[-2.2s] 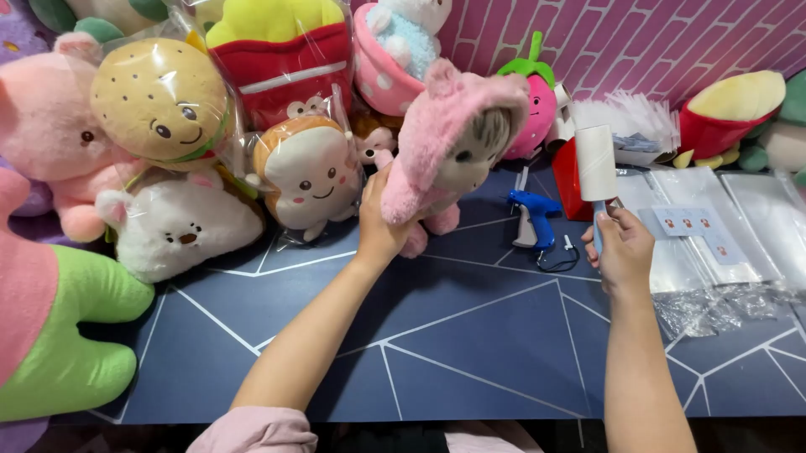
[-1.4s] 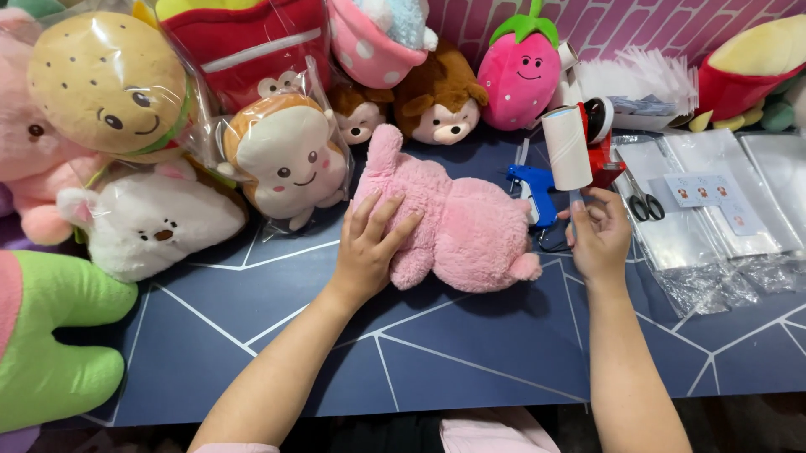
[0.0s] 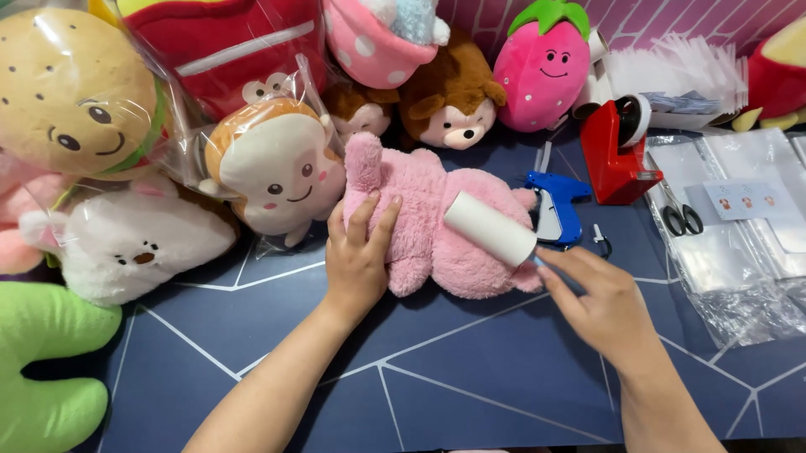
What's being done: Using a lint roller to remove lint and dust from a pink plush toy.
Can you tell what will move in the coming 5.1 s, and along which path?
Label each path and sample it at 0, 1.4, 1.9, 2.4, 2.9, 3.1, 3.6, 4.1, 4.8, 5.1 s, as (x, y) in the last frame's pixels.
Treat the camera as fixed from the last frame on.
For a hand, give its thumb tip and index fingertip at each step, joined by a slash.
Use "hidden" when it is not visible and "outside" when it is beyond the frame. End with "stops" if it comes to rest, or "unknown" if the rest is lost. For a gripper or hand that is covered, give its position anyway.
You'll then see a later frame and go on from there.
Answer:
pink hooded cat plush toy: (436, 224) (444, 217) (443, 211) (441, 215) (443, 210) stops
white lint roller with blue handle: (494, 232) (552, 187) (471, 255) (527, 209) (523, 201) (525, 197) (520, 201) (484, 235) (532, 215) (455, 261)
left hand: (377, 228)/(395, 201) (381, 236)/(398, 200) (377, 235)/(398, 201) (374, 241)/(394, 201) (387, 243)/(399, 207) (385, 240)/(400, 210) (385, 243)/(397, 208) (381, 241)/(399, 206) (392, 244)/(398, 205) (389, 248)/(401, 206)
right hand: (542, 275)/(537, 254) (582, 239)/(588, 225) (523, 292)/(513, 271) (562, 272)/(562, 249) (557, 267)/(560, 241) (549, 260)/(547, 238) (551, 263)/(549, 241) (530, 291)/(522, 273) (553, 278)/(555, 257) (494, 312)/(487, 294)

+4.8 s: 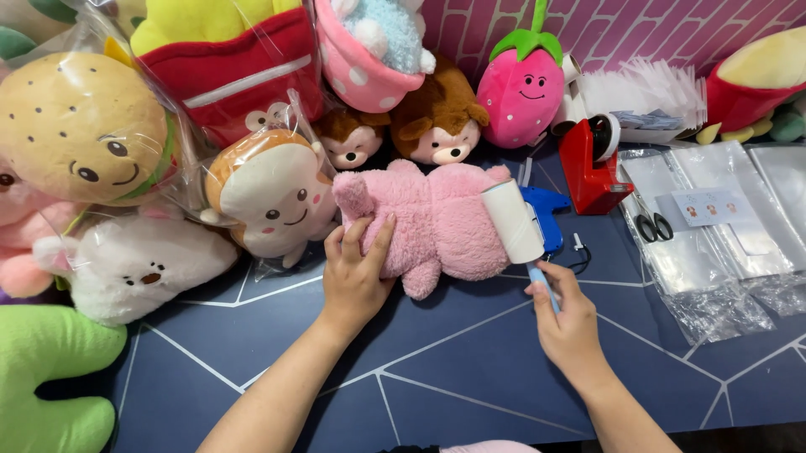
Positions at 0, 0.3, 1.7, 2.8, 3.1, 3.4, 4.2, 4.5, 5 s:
pink hooded cat plush toy: (432, 224) (432, 221) (434, 226) (440, 211) (449, 219) (452, 217) (429, 199) (431, 201) (443, 197)
white lint roller with blue handle: (515, 226) (445, 271) (467, 272) (439, 231) (482, 185) (445, 253) (464, 229) (431, 276) (435, 241)
left hand: (385, 258)/(390, 221) (382, 261)/(393, 222) (378, 258)/(390, 223) (391, 256)/(395, 237) (405, 265)/(401, 247) (407, 267)/(403, 244) (387, 246)/(381, 219) (375, 240)/(379, 217) (362, 244)/(386, 218)
right hand: (537, 285)/(538, 265) (484, 319)/(477, 303) (510, 323)/(506, 305) (488, 274)/(478, 260) (535, 247)/(526, 231) (515, 295)/(499, 273) (509, 268)/(499, 253) (481, 309)/(471, 297) (484, 286)/(473, 272)

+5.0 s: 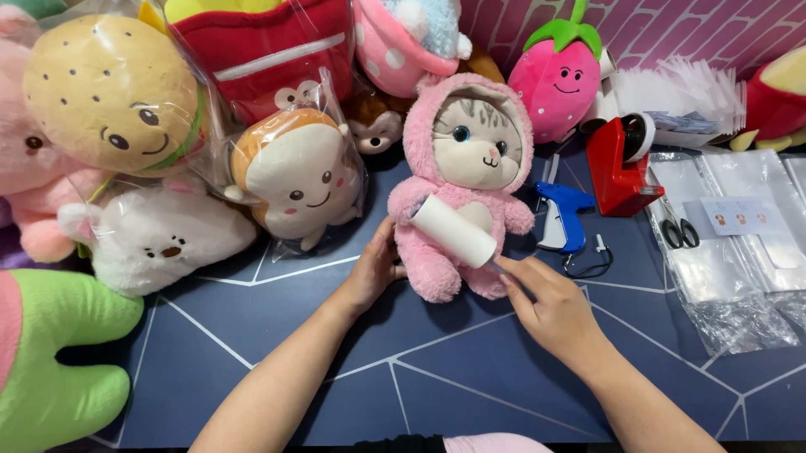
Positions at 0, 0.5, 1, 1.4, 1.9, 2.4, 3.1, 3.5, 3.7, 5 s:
pink hooded cat plush toy: (466, 189) (472, 193) (457, 201) (445, 202) (422, 191) (433, 197) (442, 199) (441, 198) (436, 202) (409, 244)
white lint roller with blue handle: (457, 233) (504, 217) (428, 283) (429, 323) (476, 248) (470, 258) (459, 283) (457, 294) (569, 191) (472, 261)
left hand: (382, 231)/(406, 207) (388, 233)/(403, 204) (387, 231)/(409, 206) (387, 208)/(406, 201) (372, 188)/(392, 184) (381, 202)/(399, 195) (395, 208)/(407, 198) (391, 205)/(404, 194) (385, 196)/(408, 189) (380, 229)/(406, 226)
right hand: (504, 281)/(494, 266) (546, 268)/(543, 250) (482, 316)/(469, 299) (492, 339)/(469, 326) (515, 271)/(505, 260) (515, 277)/(505, 277) (511, 296)/(505, 290) (511, 301)/(501, 294) (594, 239)/(581, 243) (513, 278)/(505, 280)

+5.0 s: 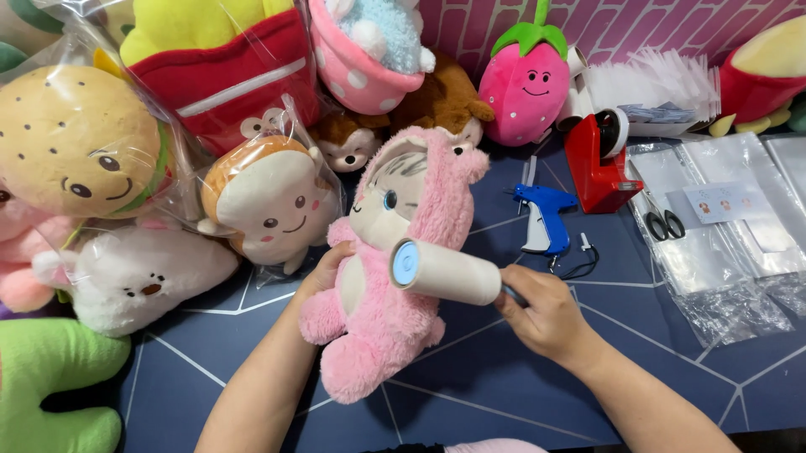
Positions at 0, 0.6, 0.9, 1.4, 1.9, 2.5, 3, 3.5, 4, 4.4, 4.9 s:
pink hooded cat plush toy: (393, 258) (388, 265) (395, 263) (387, 255) (393, 269) (405, 277) (412, 281) (414, 281) (419, 228) (415, 225) (399, 206)
white lint roller with blue handle: (451, 273) (463, 242) (436, 295) (438, 260) (486, 204) (502, 185) (514, 297) (506, 265) (541, 215) (436, 244) (426, 244)
left hand: (362, 245)/(389, 240) (369, 247)/(394, 242) (349, 270)/(371, 264) (345, 281)/(366, 275) (350, 288)/(370, 280) (380, 260)/(399, 252) (385, 260)/(395, 251) (387, 258)/(400, 244) (397, 253)/(381, 228) (410, 261)/(374, 228) (400, 252)/(357, 218)
right hand: (491, 289)/(486, 289) (497, 275)/(497, 280) (481, 305)/(483, 302) (468, 275)/(468, 282) (509, 235)/(498, 242) (544, 227)/(542, 234) (571, 319)/(555, 306) (545, 305)/(548, 312) (579, 274)/(578, 252) (500, 294)/(486, 274) (488, 293)/(475, 275)

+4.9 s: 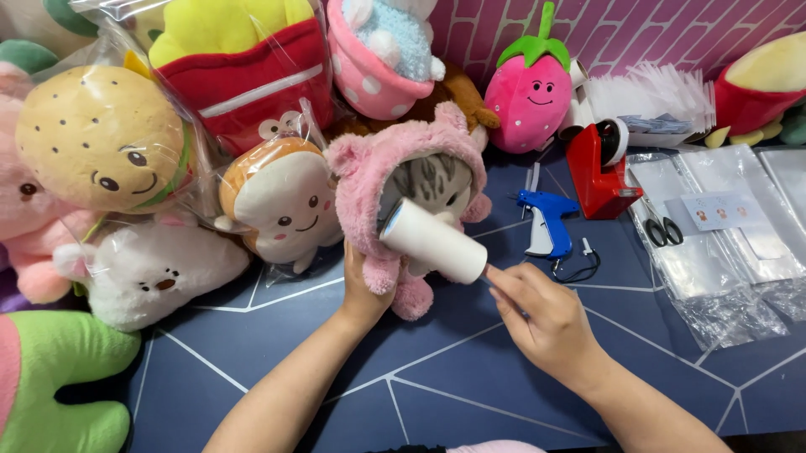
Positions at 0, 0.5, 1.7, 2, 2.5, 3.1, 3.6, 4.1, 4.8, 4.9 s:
pink hooded cat plush toy: (409, 208) (413, 208) (437, 237) (431, 237) (432, 247) (437, 253) (444, 258) (451, 260) (433, 242) (421, 235)
white lint roller with blue handle: (437, 243) (437, 250) (466, 289) (417, 335) (504, 258) (499, 264) (512, 253) (529, 227) (511, 183) (501, 181)
left hand: (409, 252)/(368, 218) (420, 268)/(375, 217) (401, 249)/(389, 221) (378, 235)/(377, 219) (397, 244)/(394, 218) (402, 249)/(401, 229) (410, 256)/(415, 236) (410, 259)/(421, 239) (392, 244)/(383, 213) (399, 253)/(387, 218)
right hand: (496, 291)/(484, 273) (499, 298)/(486, 275) (516, 336)/(512, 327) (479, 361)/(471, 349) (539, 319)/(534, 304) (541, 324)/(536, 307) (561, 317)/(553, 295) (577, 290)/(572, 268) (574, 241)/(570, 215) (566, 235)/(563, 213)

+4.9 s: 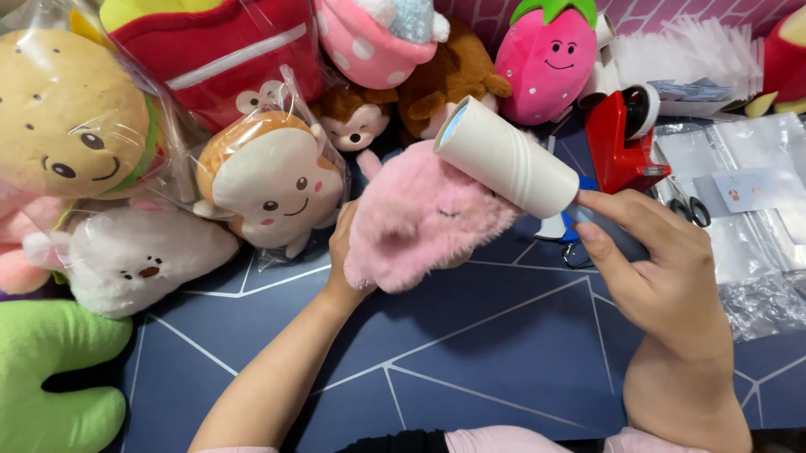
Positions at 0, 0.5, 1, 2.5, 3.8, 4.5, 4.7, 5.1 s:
pink hooded cat plush toy: (422, 216) (441, 218) (438, 183) (429, 201) (412, 203) (438, 221) (457, 221) (465, 217)
white lint roller with blue handle: (511, 160) (498, 142) (435, 216) (498, 248) (505, 224) (575, 169) (551, 158) (556, 161)
left hand: (398, 235)/(384, 198) (416, 269)/(415, 224) (360, 217)/(388, 212) (391, 220)/(387, 203) (373, 207)/(380, 203) (382, 214)/(404, 214) (405, 214)/(415, 228) (416, 233)/(417, 224)
right hand: (583, 224)/(581, 199) (554, 210)/(554, 192) (500, 250)/(482, 226) (527, 260)/(528, 255) (529, 248)/(524, 246) (524, 225)/(522, 227) (511, 233)/(507, 233) (517, 225)/(507, 223)

